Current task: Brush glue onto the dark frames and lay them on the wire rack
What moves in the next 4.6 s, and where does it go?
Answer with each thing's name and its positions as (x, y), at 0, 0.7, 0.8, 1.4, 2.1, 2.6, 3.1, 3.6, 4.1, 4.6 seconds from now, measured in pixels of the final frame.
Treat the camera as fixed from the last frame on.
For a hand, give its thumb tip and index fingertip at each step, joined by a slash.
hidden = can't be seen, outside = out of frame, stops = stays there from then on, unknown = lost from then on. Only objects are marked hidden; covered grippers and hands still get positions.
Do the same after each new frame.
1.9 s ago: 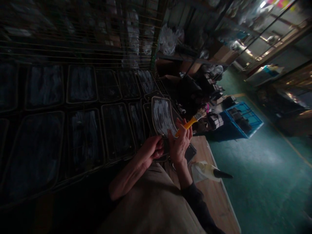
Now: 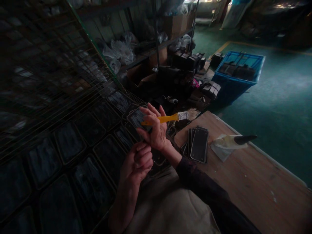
yellow-handled glue brush: (172, 118) (197, 110) (194, 110) (173, 103) (166, 90) (160, 92) (163, 91) (165, 94) stops
dark rounded rectangular frame: (139, 122) (146, 120) (147, 120) (146, 118) (139, 109) (143, 108) (143, 110) (141, 111) (148, 107) (144, 108)
left hand: (144, 143)/(137, 150) (144, 142)/(137, 148) (144, 142)/(137, 147) (136, 137)/(135, 145) (123, 139)/(105, 127) (145, 110)/(146, 100) (135, 118)/(139, 111) (105, 111)/(113, 111) (143, 105)/(146, 104) (105, 114)/(106, 118)
right hand: (138, 128)/(143, 120) (180, 114)/(179, 111) (176, 118)/(176, 115) (166, 117)/(162, 116) (154, 101)/(155, 101) (153, 109)/(150, 109) (155, 108)/(156, 110) (155, 108)/(157, 109) (158, 112)/(155, 112) (157, 105)/(159, 109)

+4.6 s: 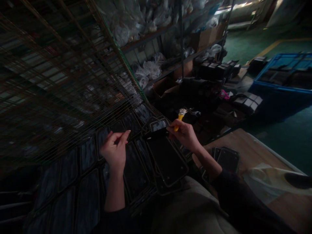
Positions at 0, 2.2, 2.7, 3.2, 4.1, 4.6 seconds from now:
yellow-handled glue brush: (179, 119) hidden hidden outside outside outside
dark rounded rectangular frame: (157, 130) hidden hidden outside outside outside

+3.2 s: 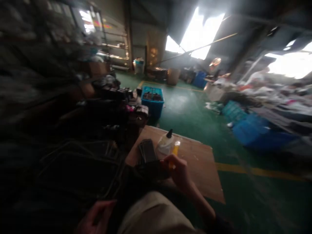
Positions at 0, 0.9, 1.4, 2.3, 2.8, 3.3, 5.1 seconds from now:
yellow-handled glue brush: (175, 153) (159, 184) (172, 178) (170, 154) (172, 149) (171, 145) hidden
dark rounded rectangular frame: (154, 171) (147, 212) (161, 195) (156, 175) (156, 168) (158, 164) outside
right hand: (162, 163)/(163, 165) (169, 213)/(164, 214) (182, 203)/(177, 206) (166, 163)/(166, 164) (167, 153)/(167, 155) (167, 149)/(165, 150) unknown

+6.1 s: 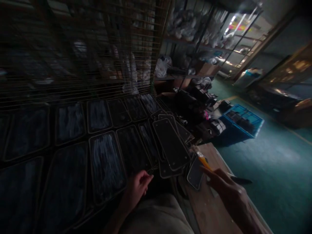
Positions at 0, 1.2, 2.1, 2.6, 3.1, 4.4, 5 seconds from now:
yellow-handled glue brush: (203, 161) (179, 128) (178, 139) (168, 124) (181, 152) (180, 128) (173, 117)
left hand: (153, 175)/(149, 183) (171, 162)/(171, 171) (172, 163)/(171, 170) (172, 162)/(170, 169) (171, 163)/(170, 170) (170, 163)/(170, 167) (170, 162)/(170, 165)
right hand: (211, 181)/(204, 170) (182, 133)/(178, 131) (183, 133)/(179, 134) (170, 126)/(166, 124) (189, 148)/(184, 149) (185, 123)/(183, 125) (177, 117)/(174, 117)

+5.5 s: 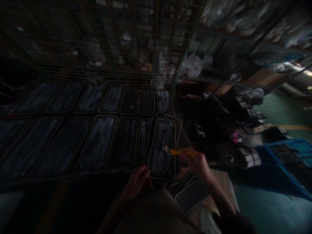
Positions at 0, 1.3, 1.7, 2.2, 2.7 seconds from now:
yellow-handled glue brush: (176, 152) (176, 138) (167, 131) (177, 142) (188, 161)
left hand: (150, 169)/(150, 176) (152, 170)/(150, 174) (152, 169)/(151, 172) (152, 169)/(151, 171) (156, 170)/(152, 169)
right hand: (184, 153)/(180, 152) (183, 139)/(180, 138) (172, 130)/(169, 130) (187, 142)/(184, 142) (200, 162)/(195, 162)

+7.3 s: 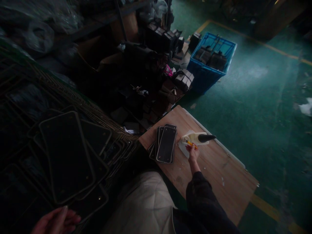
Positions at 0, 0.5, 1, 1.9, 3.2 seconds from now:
yellow-handled glue brush: (190, 144) (193, 149) (186, 148) (15, 132) outside
right hand: (194, 144)/(192, 143) (196, 147)/(193, 147) (191, 148)/(190, 147) (21, 135)/(28, 128) outside

